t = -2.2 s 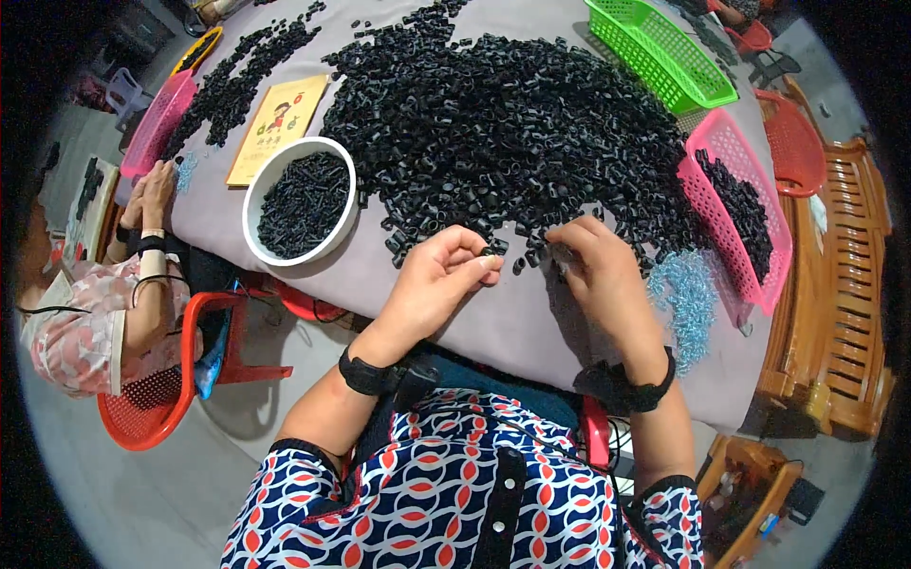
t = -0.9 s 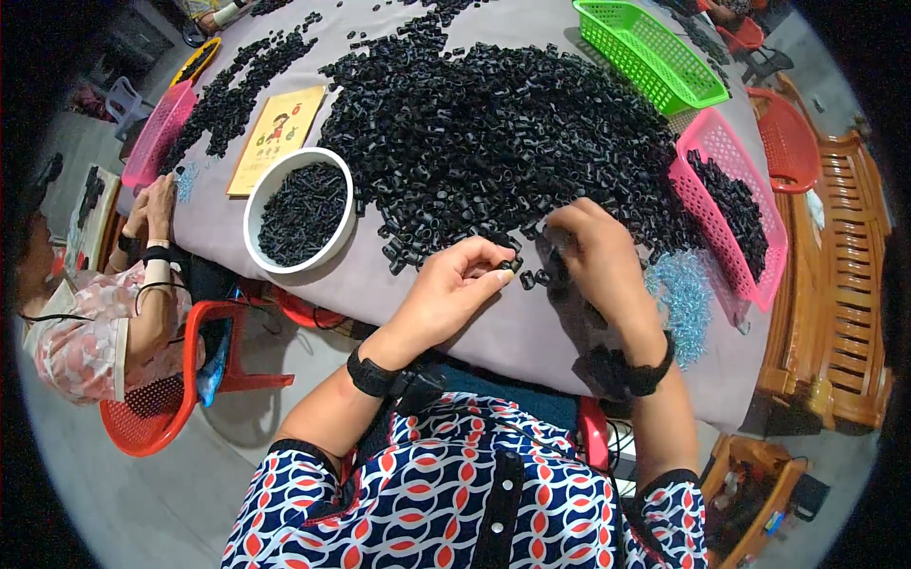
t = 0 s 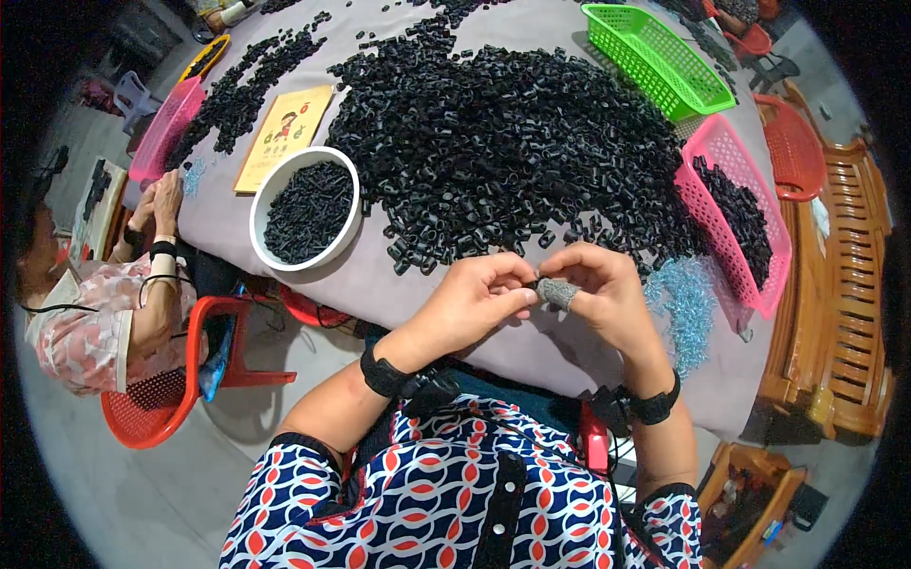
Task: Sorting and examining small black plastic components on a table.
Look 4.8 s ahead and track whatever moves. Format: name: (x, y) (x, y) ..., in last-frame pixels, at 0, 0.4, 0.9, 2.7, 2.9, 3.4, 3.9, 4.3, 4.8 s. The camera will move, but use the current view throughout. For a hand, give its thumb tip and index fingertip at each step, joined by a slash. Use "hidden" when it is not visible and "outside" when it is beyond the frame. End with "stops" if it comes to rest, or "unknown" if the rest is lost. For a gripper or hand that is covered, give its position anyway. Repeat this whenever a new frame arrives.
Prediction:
small black plastic piece: hidden hidden hidden (544, 280) (550, 283) (545, 284) (555, 306) (549, 302) (558, 301)
tiny light blue spring: hidden hidden hidden hidden hidden (643, 324) (581, 303) (558, 291) (576, 293)
left hand: (532, 294)/(534, 288) (535, 297)/(541, 289) (543, 281)/(552, 279) (534, 287)/(545, 272) (536, 289)/(552, 276) (540, 291)/(544, 276) (552, 313)/(561, 301) stops
right hand: (554, 295)/(542, 271) (561, 298)/(546, 266) (566, 289)/(555, 256) (662, 328)/(666, 310) (649, 342)/(648, 323) (654, 332)/(654, 312) (597, 314)/(593, 286) (574, 305)/(570, 276) (587, 305)/(591, 272)

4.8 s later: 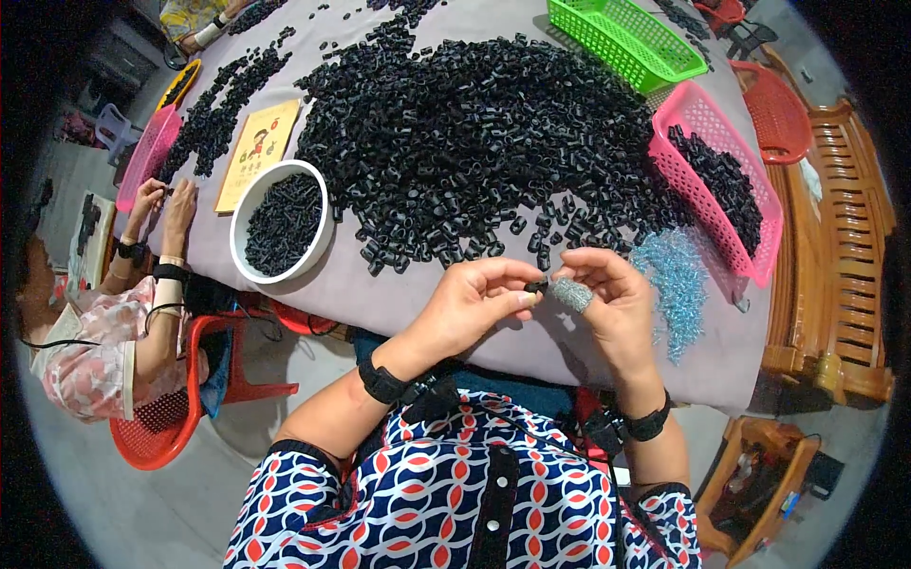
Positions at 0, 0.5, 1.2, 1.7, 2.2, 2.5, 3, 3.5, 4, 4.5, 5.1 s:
small black plastic piece: (535, 287) (514, 275) (521, 280) (514, 236) (509, 229) (511, 236) (514, 242) (497, 220) (510, 170) (504, 170) (502, 255)
tiny light blue spring: (552, 277) (535, 274) (526, 271) hidden hidden hidden hidden hidden hidden hidden hidden
left hand: (528, 295)/(536, 283) (512, 272)/(519, 263) (518, 280)/(529, 280) (511, 239)/(524, 241) (511, 232)/(519, 232) (512, 243)/(516, 235) (507, 242)/(516, 240) (493, 225)/(503, 218) (511, 178)/(514, 168) (498, 176)/(507, 170) (493, 257)/(508, 246)
right hand: (564, 288)/(565, 254) (544, 286)/(543, 253) (540, 285)/(531, 259) (537, 246)/(525, 223) (533, 241)/(519, 219) (542, 261)/(520, 227) (543, 259)/(525, 228) (543, 291)/(533, 266) (437, 364)/(425, 328) (444, 370)/(422, 342) (575, 235)/(562, 219)

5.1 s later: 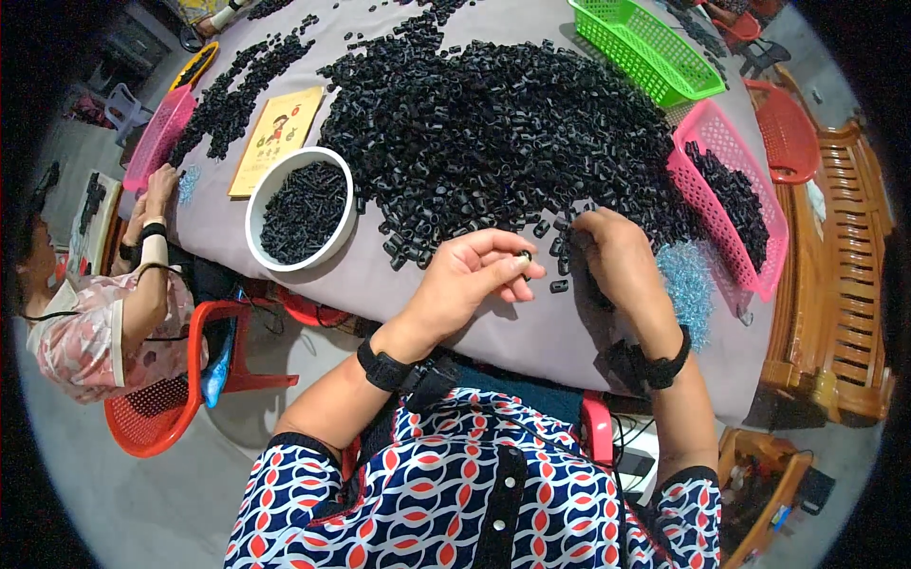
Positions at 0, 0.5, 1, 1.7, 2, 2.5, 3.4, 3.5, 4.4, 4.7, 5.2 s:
small black plastic piece: (524, 256) (539, 272) (547, 274) (551, 263) (556, 268) (563, 281) (563, 290) (563, 291) (576, 297) (574, 295) (575, 308)
small black plastic cap: (576, 233) (558, 259) (552, 262) (554, 264) (559, 269) (566, 281) (566, 290) (566, 291) (579, 297) (577, 295) (577, 310)
left hand: (516, 257)/(530, 247) (533, 274)/(543, 269) (542, 275)/(550, 275) (542, 261)/(550, 262) (551, 273)/(563, 283) (558, 284)/(566, 302) (558, 291)/(564, 307) (560, 293)/(566, 309) (574, 301)/(578, 320) (573, 297)/(577, 317) (572, 305)/(576, 328)
right hand: (591, 241)/(580, 225) (573, 267)/(566, 248) (569, 276)/(560, 253) (554, 286)/(556, 254) (559, 286)/(565, 265) (557, 299)/(570, 280) (557, 313)/(574, 296) (558, 314)/(575, 297) (568, 319)/(584, 305) (572, 318)/(587, 301) (572, 320)/(585, 309)

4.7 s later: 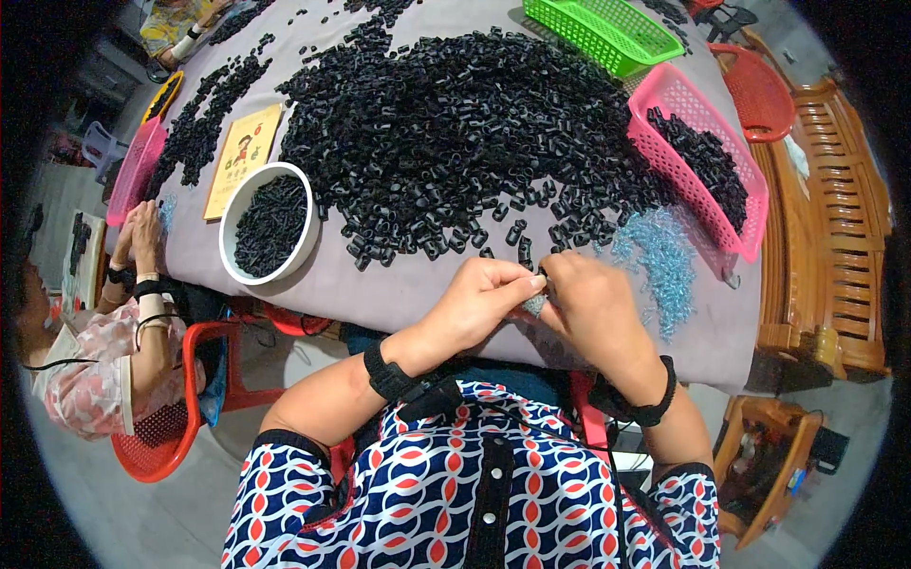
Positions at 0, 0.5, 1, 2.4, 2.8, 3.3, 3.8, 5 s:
small black plastic piece: hidden hidden hidden (498, 240) (505, 249) (524, 282) (508, 274) (512, 272)
tiny light blue spring: hidden hidden hidden hidden (577, 273) (527, 273) hidden hidden
left hand: (540, 278)/(548, 298) (541, 286)/(549, 309) (525, 230)/(528, 213) (492, 248)/(499, 229) (504, 260)/(502, 246) (522, 291)/(527, 282) (502, 280)/(507, 275) (509, 277)/(516, 269)
right hand: (543, 300)/(555, 280) (543, 301)/(556, 289) (697, 162)/(710, 154) (618, 304)/(614, 287) (592, 293)/(586, 267) (550, 292)/(537, 264) (548, 296)/(525, 258) (538, 275)/(522, 256)

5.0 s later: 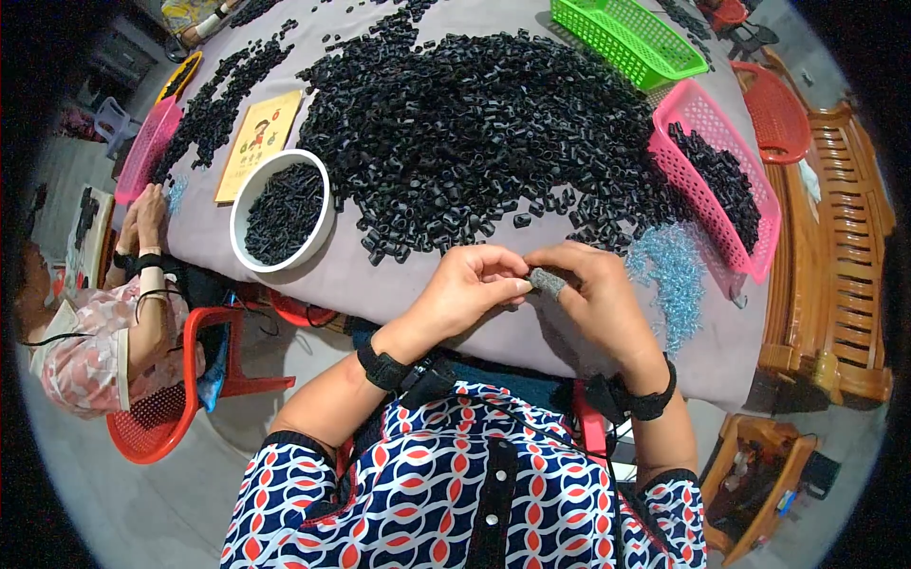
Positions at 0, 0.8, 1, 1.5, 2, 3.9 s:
small black plastic piece: (527, 277) (534, 278) (536, 274) (529, 258) (540, 270) hidden
left hand: (523, 282)/(530, 274) (531, 283)/(537, 276) (534, 277)/(537, 272) (525, 258)/(530, 255) (535, 269)/(538, 266) (520, 247)/(519, 234)
right hand: (552, 282)/(538, 262) (558, 283)/(544, 268) (559, 278)/(544, 258) (538, 292)/(536, 239) (533, 289)/(549, 271) (600, 332)/(595, 320)

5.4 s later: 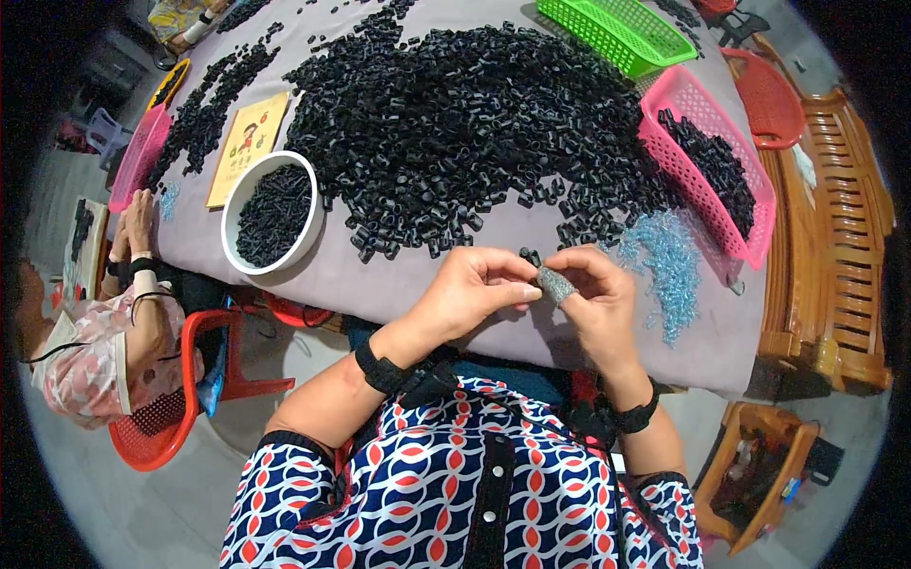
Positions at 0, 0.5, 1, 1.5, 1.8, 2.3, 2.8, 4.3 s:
small black plastic piece: (535, 283) (522, 260) (532, 271) (530, 272) (525, 282) (514, 264) (483, 226) (526, 254)
left hand: (532, 290)/(539, 279) (520, 272)/(529, 251) (522, 269)/(529, 263) (523, 275)/(534, 272) (521, 282)/(532, 283) (509, 267)/(513, 267) (478, 229)/(483, 225) (521, 258)/(526, 251)
right hand: (553, 284)/(551, 261) (557, 283)/(555, 258) (551, 277)/(550, 256) (547, 279)/(543, 257) (548, 300)/(530, 270) (588, 228)/(577, 204) (587, 224)/(570, 196) (558, 256)/(538, 228)

